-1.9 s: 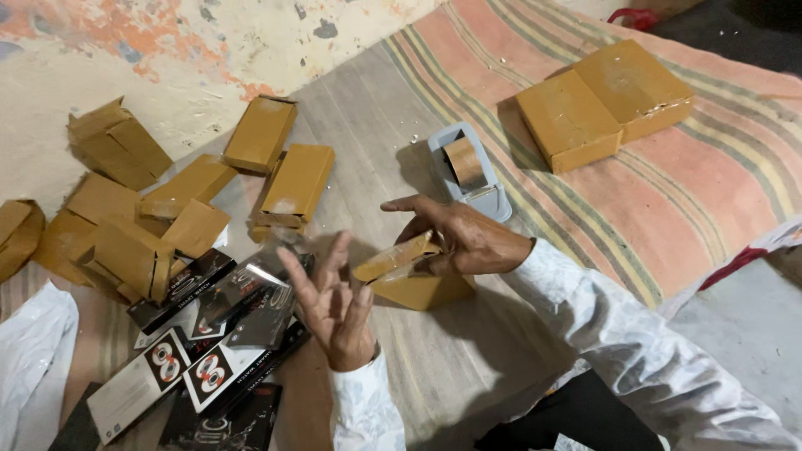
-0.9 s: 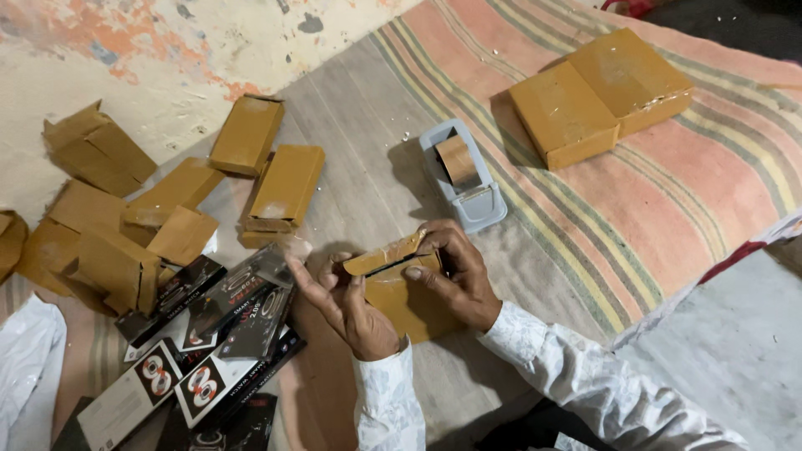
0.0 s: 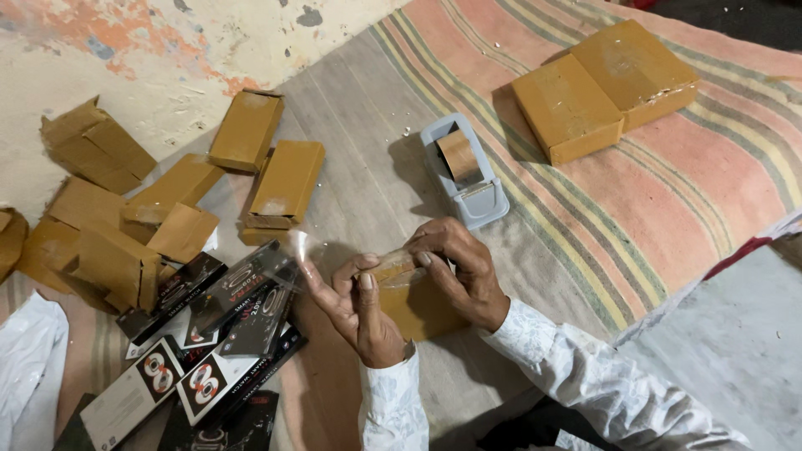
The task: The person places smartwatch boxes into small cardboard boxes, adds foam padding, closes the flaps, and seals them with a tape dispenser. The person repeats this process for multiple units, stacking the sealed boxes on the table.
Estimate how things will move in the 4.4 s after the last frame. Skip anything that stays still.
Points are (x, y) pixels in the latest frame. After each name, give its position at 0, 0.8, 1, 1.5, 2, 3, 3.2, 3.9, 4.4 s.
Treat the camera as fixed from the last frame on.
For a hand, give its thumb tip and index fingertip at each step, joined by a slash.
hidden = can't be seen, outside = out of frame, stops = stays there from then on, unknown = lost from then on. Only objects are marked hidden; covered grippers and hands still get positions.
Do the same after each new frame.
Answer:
small brown cardboard box: (411, 296) (428, 311) (427, 308) (426, 306) (427, 307) (411, 292) (419, 291) (419, 292) (406, 298)
strip of clear tape: (305, 246) (341, 258) (350, 258) (357, 256) (381, 258) (431, 286) (430, 276) (417, 263) (405, 270)
left hand: (365, 277)/(303, 253) (403, 288)/(345, 254) (400, 296)/(354, 257) (404, 300)/(356, 258) (412, 302)/(389, 282) (374, 266)/(325, 236) (395, 263)/(339, 235) (367, 278)/(370, 243) (384, 317)/(361, 257)
right hand: (424, 254)/(418, 251) (429, 257)/(431, 245) (410, 236)/(405, 214) (414, 238)/(406, 225) (409, 271)/(371, 235) (482, 327)/(481, 311) (474, 314)/(477, 309) (438, 286)/(442, 287) (429, 277)/(432, 280)

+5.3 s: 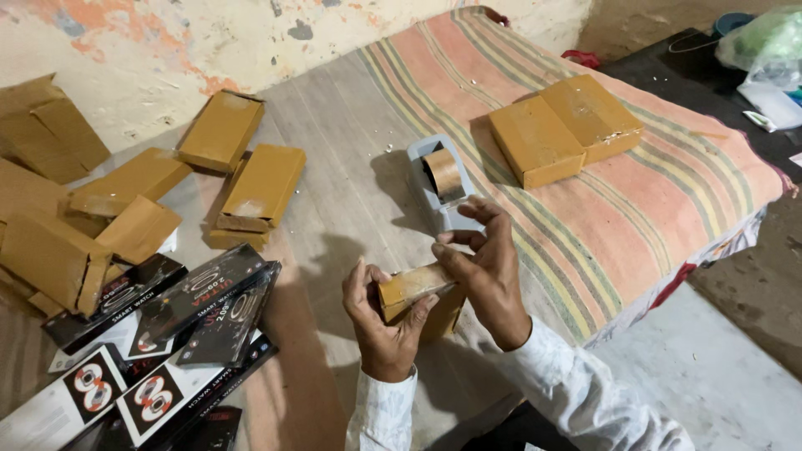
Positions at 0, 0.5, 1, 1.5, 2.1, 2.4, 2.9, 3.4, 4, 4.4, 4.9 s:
small brown cardboard box: (424, 302) (439, 325) (381, 304) (365, 284) (374, 288) (388, 283) (377, 293) (378, 289) (370, 289) (386, 290) (385, 297)
left hand: (431, 300)/(361, 263) (426, 312)/(416, 267) (351, 286)/(341, 260) (318, 297)/(290, 284) (335, 283)/(315, 286) (366, 298)/(348, 274) (363, 270)/(341, 280) (392, 319)/(349, 278) (364, 301)/(331, 286) (381, 275)/(369, 267) (385, 291)/(360, 271)
right hand: (443, 252)/(464, 209) (439, 268)/(433, 253) (405, 295)/(416, 271) (414, 262)/(417, 243) (406, 271)/(423, 243) (362, 291)/(362, 269) (376, 272)/(391, 256) (391, 317)/(394, 259) (391, 291)/(403, 263) (381, 280)/(394, 265) (393, 304)/(401, 259)

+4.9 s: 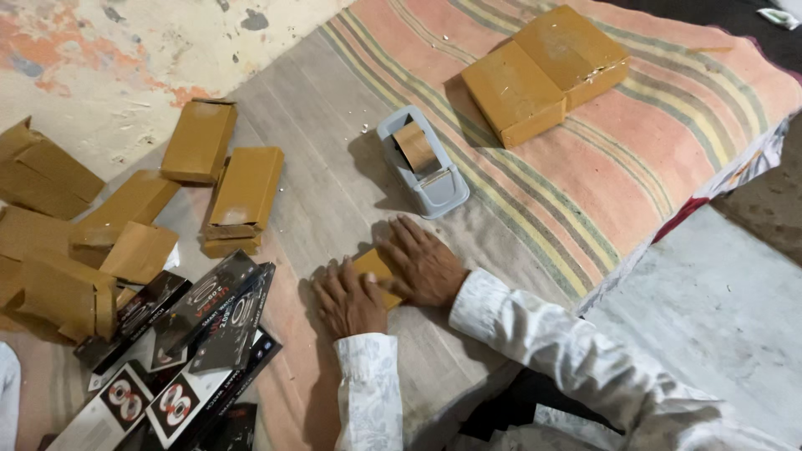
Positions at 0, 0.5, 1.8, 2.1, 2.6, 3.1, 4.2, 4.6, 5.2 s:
small brown cardboard box: (373, 277) (382, 268) (380, 270) (380, 270) (429, 268) (583, 29) (595, 32) stops
small brown cardboard box: (247, 189) (247, 189) (247, 189) (247, 189) (247, 189) (247, 189) (246, 179) (310, 237) (381, 278)
left hand: (373, 271)/(347, 255) (400, 304)/(357, 267) (348, 260)/(343, 257) (339, 263)/(330, 263) (339, 304)/(330, 300) (365, 316)/(363, 314) (261, 242)/(253, 231) (341, 231)/(337, 236) (369, 296)/(362, 267)
right hand: (381, 284)/(384, 237) (410, 314)/(397, 267) (391, 246)/(391, 224) (419, 291)/(375, 242) (472, 303)/(442, 239) (571, 32)/outside (404, 320)/(402, 306) (399, 325)/(412, 254) (410, 255)/(401, 266)

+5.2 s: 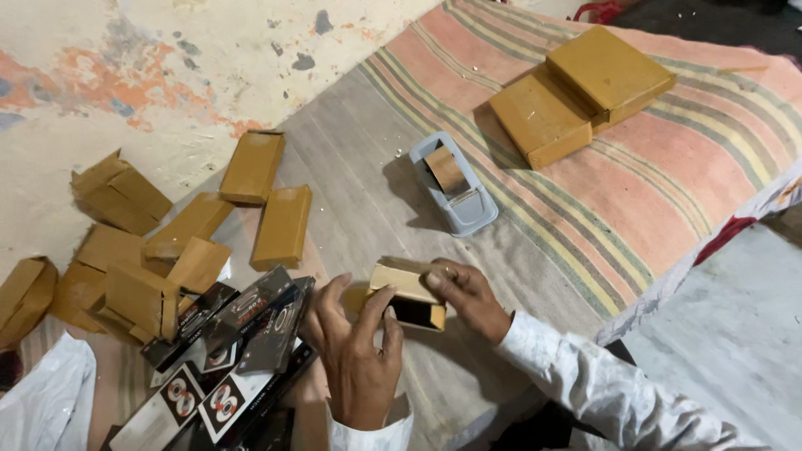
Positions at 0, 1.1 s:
small brown cardboard box: (401, 298) (384, 270)
left hand: (390, 315)/(383, 287) (345, 234)/(343, 243)
right hand: (429, 279)/(422, 290) (380, 327)/(389, 311)

